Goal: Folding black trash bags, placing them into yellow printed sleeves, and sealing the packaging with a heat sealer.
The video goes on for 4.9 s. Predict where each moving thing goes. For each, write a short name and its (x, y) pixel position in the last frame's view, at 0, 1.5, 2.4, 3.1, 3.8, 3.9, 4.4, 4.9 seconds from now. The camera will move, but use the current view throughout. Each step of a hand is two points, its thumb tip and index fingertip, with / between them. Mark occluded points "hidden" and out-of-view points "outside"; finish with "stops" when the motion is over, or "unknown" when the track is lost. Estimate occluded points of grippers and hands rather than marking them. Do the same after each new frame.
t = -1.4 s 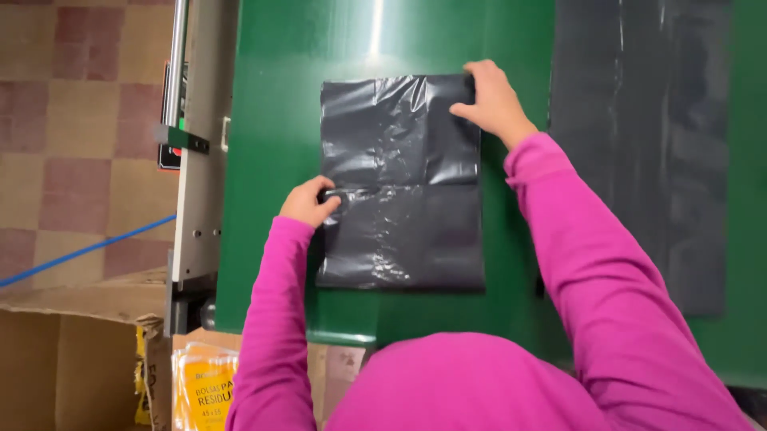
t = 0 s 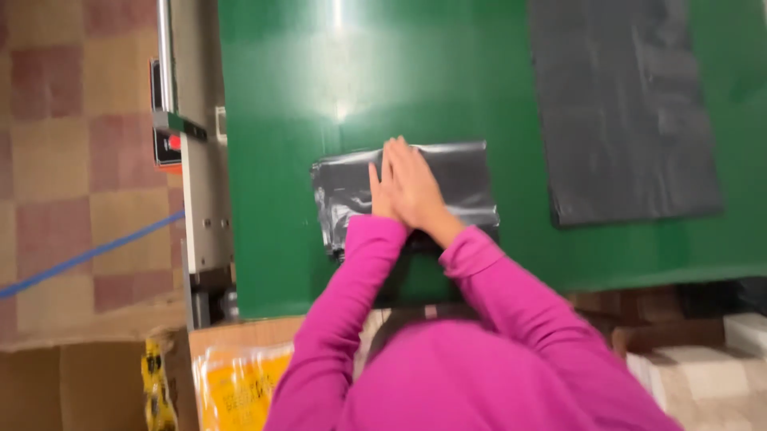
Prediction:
black trash bag bundle: (623, 102) (576, 68) (598, 111) (611, 151) (604, 148) (596, 148) (592, 170) (598, 193)
left hand: (413, 182)/(404, 145) (554, 219)/(553, 179) (552, 107)/(543, 101) (524, 112)/(511, 115) (598, 167)/(592, 116) (575, 191)/(568, 134) (558, 167)/(554, 187) (576, 153)/(557, 144)
right hand: (389, 185)/(394, 145) (654, 166)/(694, 165) (681, 42)/(709, 5) (717, 95)/(726, 82) (607, 134)/(639, 95) (629, 144)/(669, 105) (596, 229)/(589, 225) (636, 193)/(665, 179)

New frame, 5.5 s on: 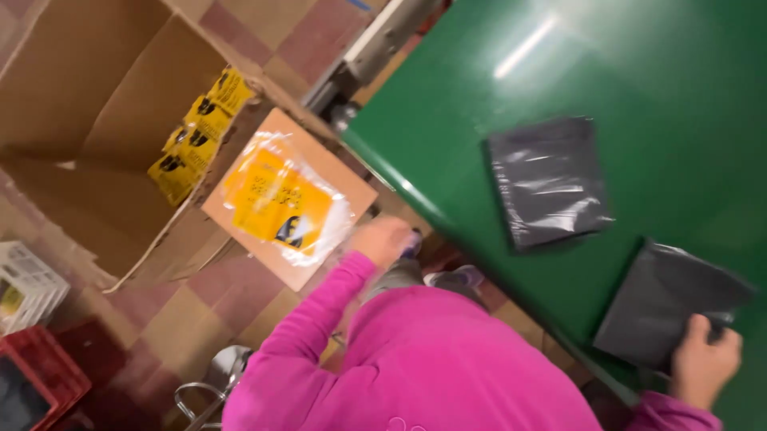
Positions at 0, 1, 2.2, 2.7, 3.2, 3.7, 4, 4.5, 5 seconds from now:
black trash bag bundle: (549, 182) (549, 182) (549, 182) (549, 182) (549, 182) (549, 182) (525, 217) (510, 235) (531, 263)
black trash bag bundle: (671, 309) (670, 291) (654, 353) (613, 326) (575, 334) hidden hidden hidden hidden
yellow printed sleeve: (282, 201) (276, 204) (676, 208) (709, 233) (633, 262) (643, 268) (639, 293) (634, 284) (634, 284)
yellow printed sleeve: hidden hidden (267, 212) (267, 212) (267, 212) (267, 212) (267, 212) (258, 213) (300, 199)
left hand: (409, 242)/(407, 238) (311, 214)/(307, 212) (661, 275)/(661, 269) (647, 293)/(645, 279) (550, 291)/(552, 284) (564, 247)/(572, 230) (526, 180)/(525, 161) (299, 243)/(288, 235) (314, 202)/(317, 203)
right hand: (699, 324)/(709, 327) (697, 306)/(696, 304) (689, 378)/(689, 365) (651, 318)/(655, 315) (628, 344)/(620, 355) (716, 354)/(708, 366) (586, 257)/(634, 231) (522, 234)/(535, 230) (549, 270)/(557, 264)

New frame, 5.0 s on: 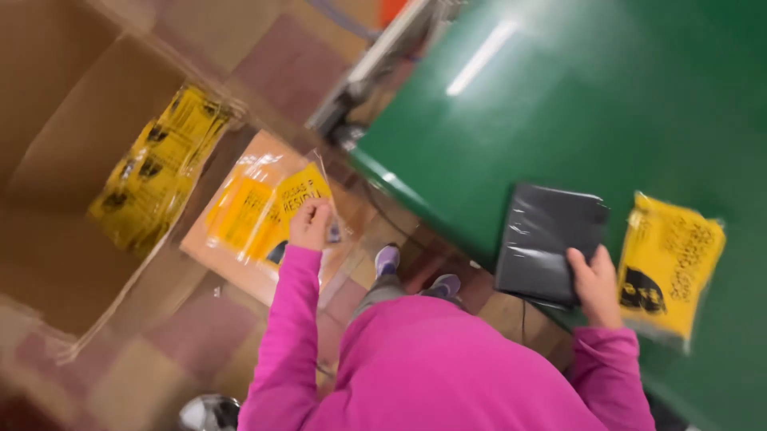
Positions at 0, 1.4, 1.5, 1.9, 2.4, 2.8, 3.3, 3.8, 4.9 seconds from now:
black trash bag bundle: (551, 244) (513, 238) (504, 235) (489, 236) hidden hidden hidden hidden hidden
yellow printed sleeve: (669, 268) (669, 268) (669, 268) (669, 268) (669, 268) (669, 268) (651, 239) hidden hidden
yellow printed sleeve: (302, 206) (537, 130) (517, 136) (501, 152) (608, 193) (606, 219) (605, 216) (734, 326) outside
left hand: (330, 205)/(332, 206) (534, 203)/(536, 192) (495, 182)/(489, 172) (455, 200)/(452, 196) (582, 190)/(586, 178) (631, 253)/(644, 227) (650, 272)/(667, 222) (706, 348)/outside outside
right hand: (573, 249)/(577, 243) (540, 226)/(550, 222) (559, 212)/(567, 212) (551, 224)/(548, 228) (723, 237)/(708, 245) (646, 296)/(645, 300) (636, 288)/(641, 288) outside outside

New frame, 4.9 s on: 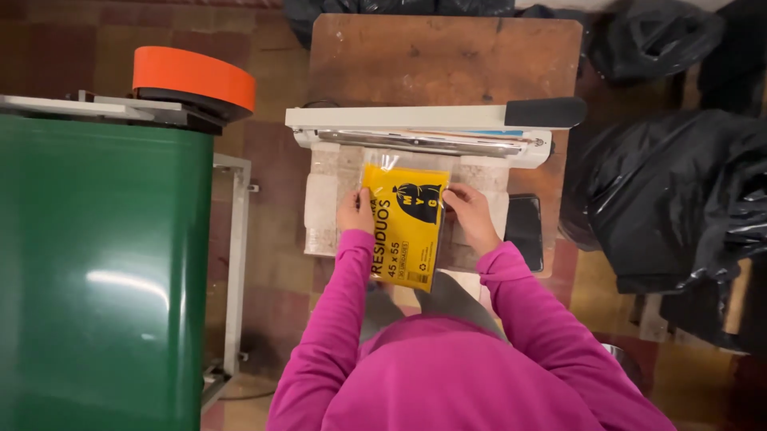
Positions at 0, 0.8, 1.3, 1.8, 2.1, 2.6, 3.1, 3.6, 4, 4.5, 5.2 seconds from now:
yellow printed sleeve: hidden (370, 199) (375, 202) (356, 205) (356, 205) (356, 205) (358, 195) (366, 190) (369, 187) (370, 184) (376, 182)
yellow printed sleeve: (404, 221) (439, 195) (438, 199) (427, 211) (411, 206) (401, 204) (421, 212) stops
white heat sealer arm: (431, 116) (431, 116) (431, 116) (403, 151) (390, 147) (380, 145) (391, 145) (397, 142) (399, 138) (398, 134) (404, 130)
left hand: (365, 190)/(363, 194) (333, 160)/(330, 166) (336, 163)/(332, 168) (458, 243)/(447, 197) (450, 235)/(439, 187) (445, 234)/(433, 189) (378, 193)/(353, 169) (379, 205)/(340, 183) (381, 206)/(341, 184) (382, 203)/(341, 183) (388, 203)/(346, 181)
right hand: (447, 191)/(442, 186) (481, 168)/(481, 166) (484, 170)/(487, 166) (421, 138)/(436, 126) (410, 143)/(430, 132) (410, 145)/(429, 135) (427, 147)/(447, 134) (438, 146)/(457, 134) (441, 141)/(461, 130) (441, 138)/(461, 129) (448, 132)/(466, 123)

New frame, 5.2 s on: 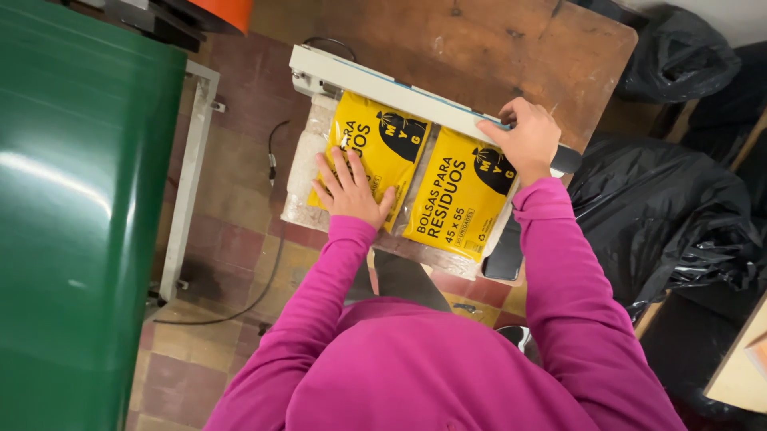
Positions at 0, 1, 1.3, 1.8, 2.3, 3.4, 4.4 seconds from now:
yellow printed sleeve: (372, 160) (391, 169) (355, 187) (332, 177) (345, 143) outside hidden
yellow printed sleeve: (461, 195) (461, 195) (461, 195) (461, 195) (446, 171) outside outside
white heat sealer arm: (431, 108) (446, 123) (421, 139) (429, 133) (385, 327) stops
left hand: (391, 187)/(349, 151) (366, 186)/(333, 160) (355, 190)/(312, 165) (339, 184)/(298, 171) (334, 151)/(323, 144) outside outside
right hand: (483, 122)/(505, 118) (494, 136)/(514, 135) (460, 150)/(479, 146) (436, 132)/(459, 124) (475, 153)/(493, 151) outside (248, 421)/(254, 405)

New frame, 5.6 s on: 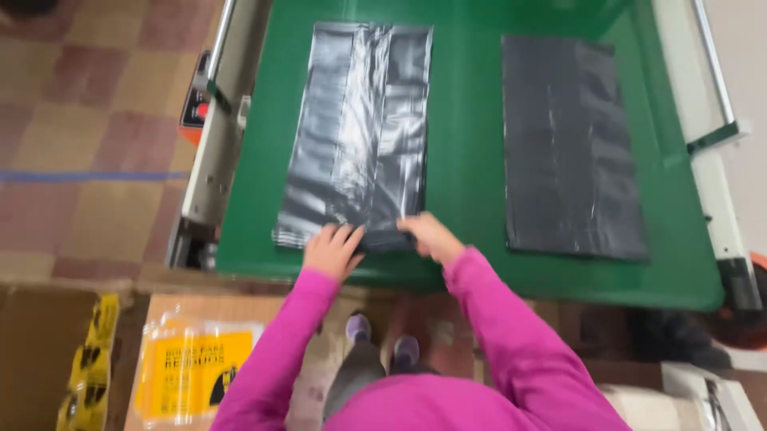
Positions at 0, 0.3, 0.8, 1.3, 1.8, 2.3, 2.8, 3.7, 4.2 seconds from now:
black trash bag bundle: (357, 138) (403, 146) (407, 127) (400, 127) (425, 145) (426, 164) (459, 177) (384, 165) (384, 165)
black trash bag bundle: (569, 146) (569, 146) (569, 146) (569, 146) (569, 146) (569, 146) (569, 146) (560, 129) (533, 155)
left hand: (356, 257)/(358, 230) (344, 225)/(345, 209) (351, 140)/(346, 139) (343, 133)/(337, 134) (420, 155)/(420, 122) (372, 223)/(370, 197) (407, 160)/(400, 160) (518, 206)/(522, 200) (507, 132)/(498, 128)
right hand: (402, 222)/(406, 229) (497, 229)/(508, 246) (448, 85)/(461, 57) (456, 141)/(450, 123) (400, 149)/(412, 113) (427, 200)/(435, 164) (499, 196)/(491, 193) (665, 198)/(671, 181) (607, 81)/(630, 45)

